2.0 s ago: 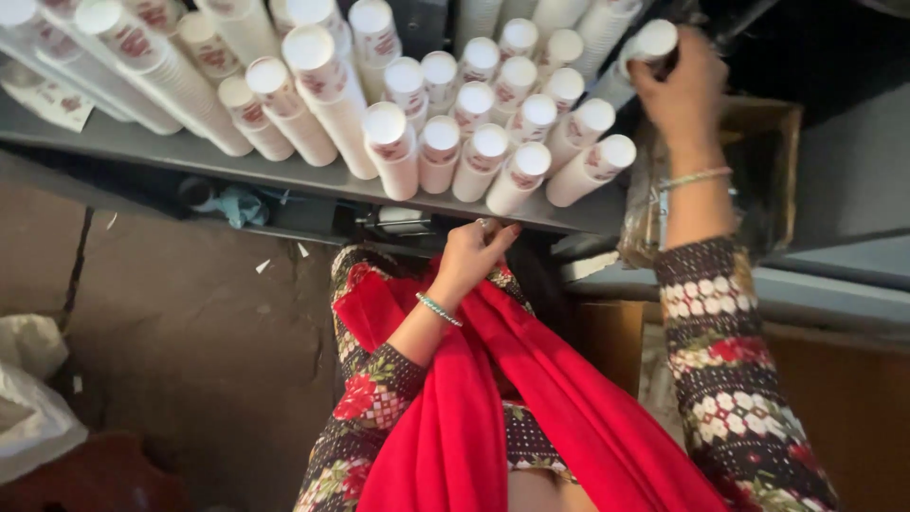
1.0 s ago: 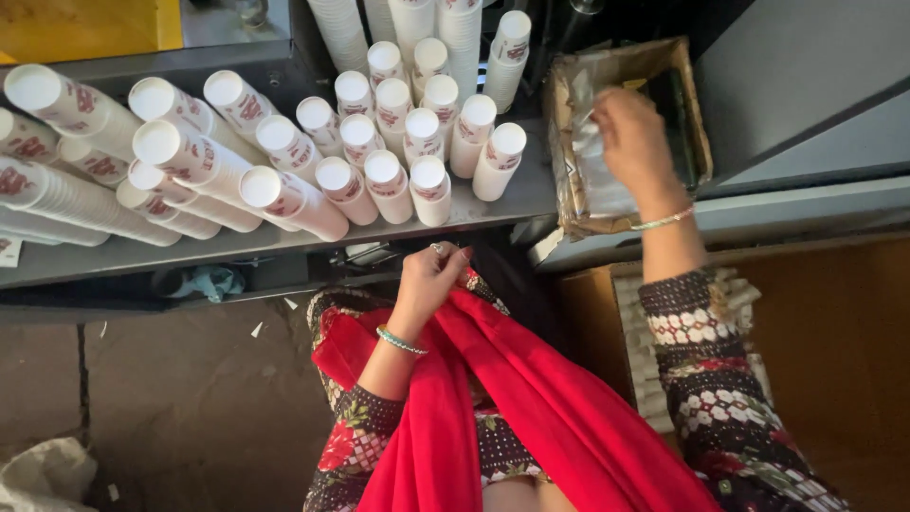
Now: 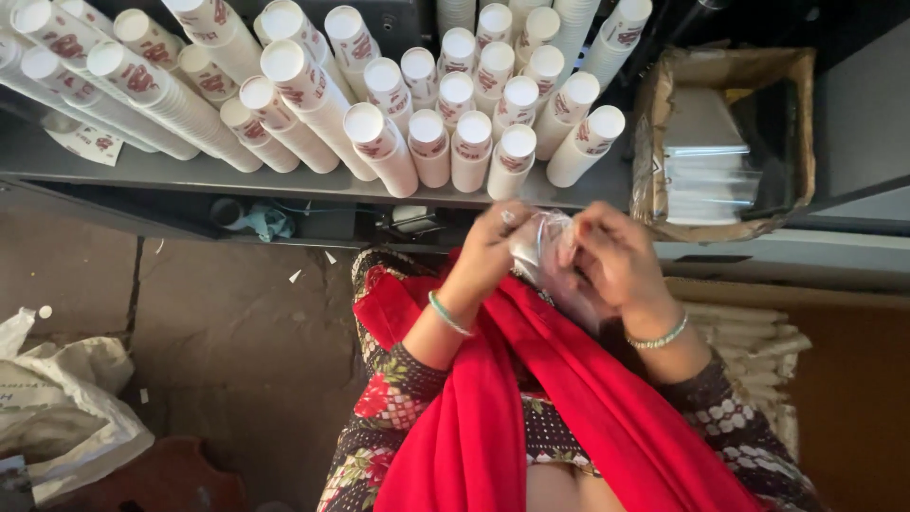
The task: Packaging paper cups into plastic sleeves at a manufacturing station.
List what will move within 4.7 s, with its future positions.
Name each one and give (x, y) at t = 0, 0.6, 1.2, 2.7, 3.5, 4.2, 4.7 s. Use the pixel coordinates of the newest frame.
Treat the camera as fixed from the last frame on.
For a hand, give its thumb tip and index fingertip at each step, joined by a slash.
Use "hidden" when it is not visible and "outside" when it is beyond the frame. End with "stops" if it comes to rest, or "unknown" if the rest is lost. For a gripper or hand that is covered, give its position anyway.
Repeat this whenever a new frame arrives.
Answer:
stack of white printed paper cups: (510, 162) (510, 162) (522, 245) hidden hidden hidden hidden
stack of white printed paper cups: (584, 146) (584, 146) (584, 146) (584, 146) (580, 143) (500, 169) (500, 169)
clear plastic sleeve: (555, 263) (566, 232) (521, 249) hidden hidden hidden hidden
clear plastic sleeve: hidden hidden hidden (685, 126) (563, 280) (542, 256) (538, 268)
left hand: (535, 225)/(540, 220) (525, 212)/(528, 217) (501, 205)/(501, 201) (503, 224)/(503, 230) (537, 214)/(523, 227) (510, 245)/(527, 212) (519, 238)/(513, 258)
right hand: (584, 231)/(582, 238) (553, 176)/(554, 178) (527, 188)/(529, 184) (689, 128)/(696, 130) (592, 143)/(608, 140) (537, 239)/(528, 207) (528, 248)/(533, 245)

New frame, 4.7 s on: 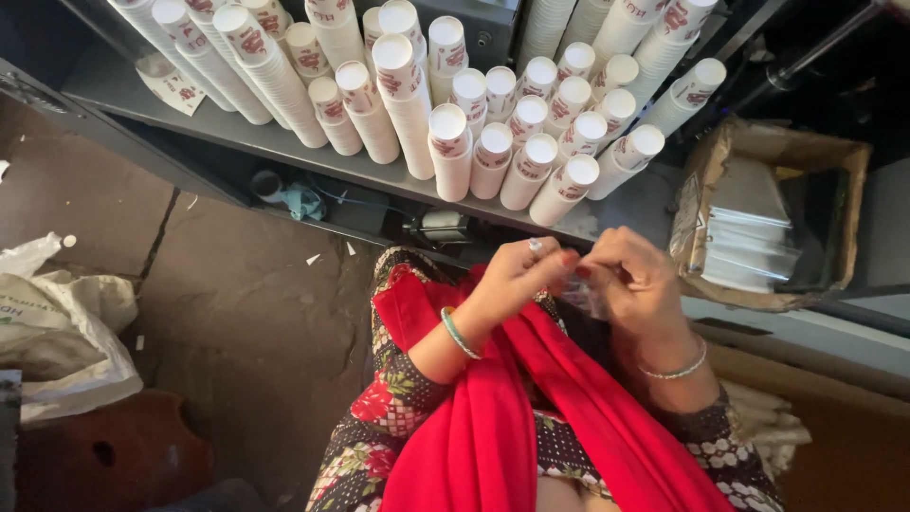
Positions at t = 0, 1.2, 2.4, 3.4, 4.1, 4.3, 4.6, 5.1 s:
stack of white printed paper cups: (563, 192) (590, 320) hidden hidden hidden hidden hidden hidden
stack of white printed paper cups: (623, 162) (623, 162) (623, 162) (614, 174) (566, 192) (566, 192) (566, 192) (569, 205)
clear plastic sleeve: (580, 294) (585, 313) hidden hidden hidden hidden hidden hidden
clear plastic sleeve: hidden hidden hidden (567, 309) (584, 288) (593, 296) (579, 247) (561, 185)
left hand: (566, 263)/(556, 281) (570, 201)/(572, 192) (551, 242)/(556, 245) (569, 274)/(562, 272) (561, 246)/(573, 229) (556, 243)/(560, 260) (598, 297)/(582, 298) (534, 211)/(537, 209)
right hand: (577, 272)/(581, 270) (581, 230)/(582, 226) (729, 189)/(726, 183) (620, 169)/(643, 147) (581, 270)/(585, 261) (604, 249)/(600, 260) (576, 244)/(582, 248) (581, 202)/(588, 178)

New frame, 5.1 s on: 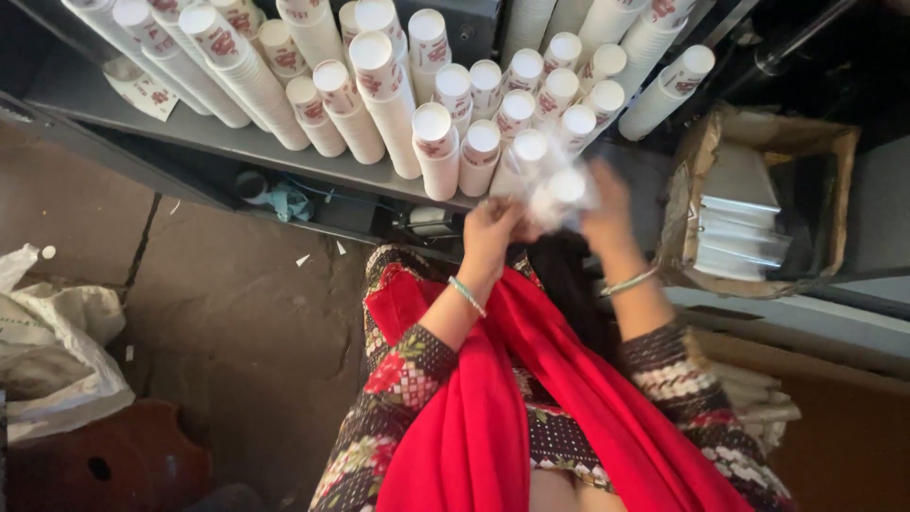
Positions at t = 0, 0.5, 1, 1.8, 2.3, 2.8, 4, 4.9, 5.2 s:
stack of white printed paper cups: (555, 198) (563, 315) (560, 321) hidden hidden hidden hidden hidden hidden
stack of white printed paper cups: (572, 132) (572, 132) (572, 132) (572, 132) (572, 132) (572, 132) (561, 188) stops
clear plastic sleeve: (546, 178) (561, 309) (561, 317) hidden hidden hidden hidden hidden hidden
clear plastic sleeve: hidden hidden hidden (722, 205) (720, 209) (701, 253) (574, 306) (585, 308) (603, 223)
left hand: (519, 206)/(523, 202) (546, 211)/(552, 208) (593, 297)/(589, 274) (553, 248)/(553, 249) (562, 256)/(562, 255) (647, 241)/(632, 206) (558, 278)/(553, 278) (574, 291)/(569, 287) (555, 217)/(561, 213)
right hand: (567, 195)/(573, 170) (553, 246)/(554, 241) (599, 322)/(614, 303) (733, 181)/(734, 179) (735, 171)/(742, 169) (736, 236)/(731, 232) (562, 200)/(593, 173) (576, 259)/(579, 260) (601, 175)/(605, 175)

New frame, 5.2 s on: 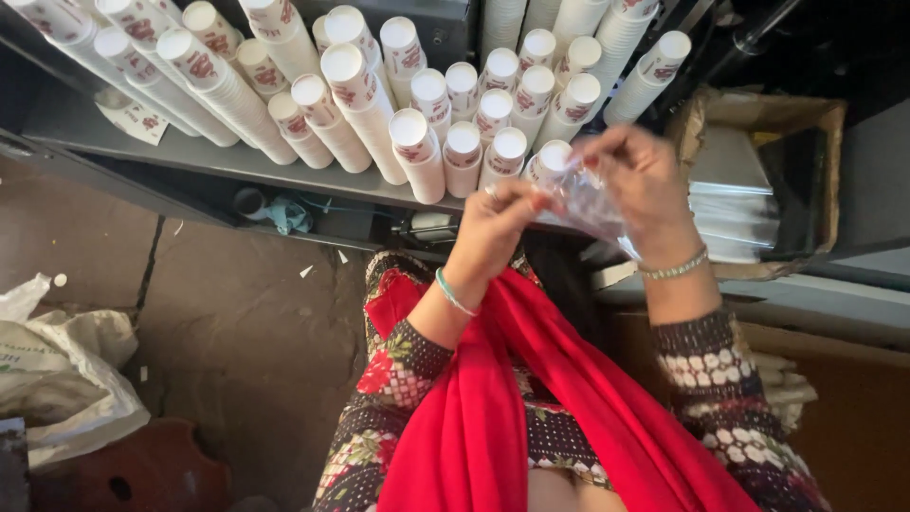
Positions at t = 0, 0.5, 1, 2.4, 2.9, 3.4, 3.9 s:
stack of white printed paper cups: (546, 168) (528, 228) (591, 291) hidden hidden hidden hidden
long stack of white printed paper cups: hidden hidden hidden hidden outside (601, 146) (581, 168)
clear plastic sleeve: (589, 206) (528, 228) (593, 282) hidden hidden hidden hidden
left hand: (541, 204)/(547, 199) (506, 218)/(508, 214) (580, 251)/(593, 235) (619, 192)/(608, 194) (592, 185)/(589, 202) (516, 216)/(498, 194) (540, 219)/(518, 200)
right hand: (584, 159)/(588, 159) (546, 198)/(549, 187) (625, 211)/(627, 203) unknown

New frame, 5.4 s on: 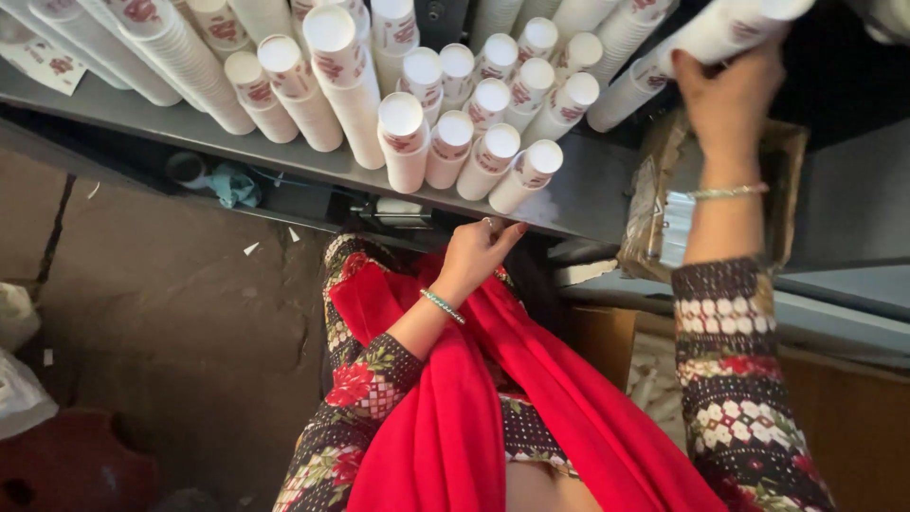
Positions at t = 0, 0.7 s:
stack of white printed paper cups: (628, 91) (559, 197)
long stack of white printed paper cups: (725, 31) (624, 164)
left hand: (523, 227)/(496, 246) (542, 214)/(525, 235)
right hand: (674, 62)/(729, 20) (574, 208)/(600, 165)

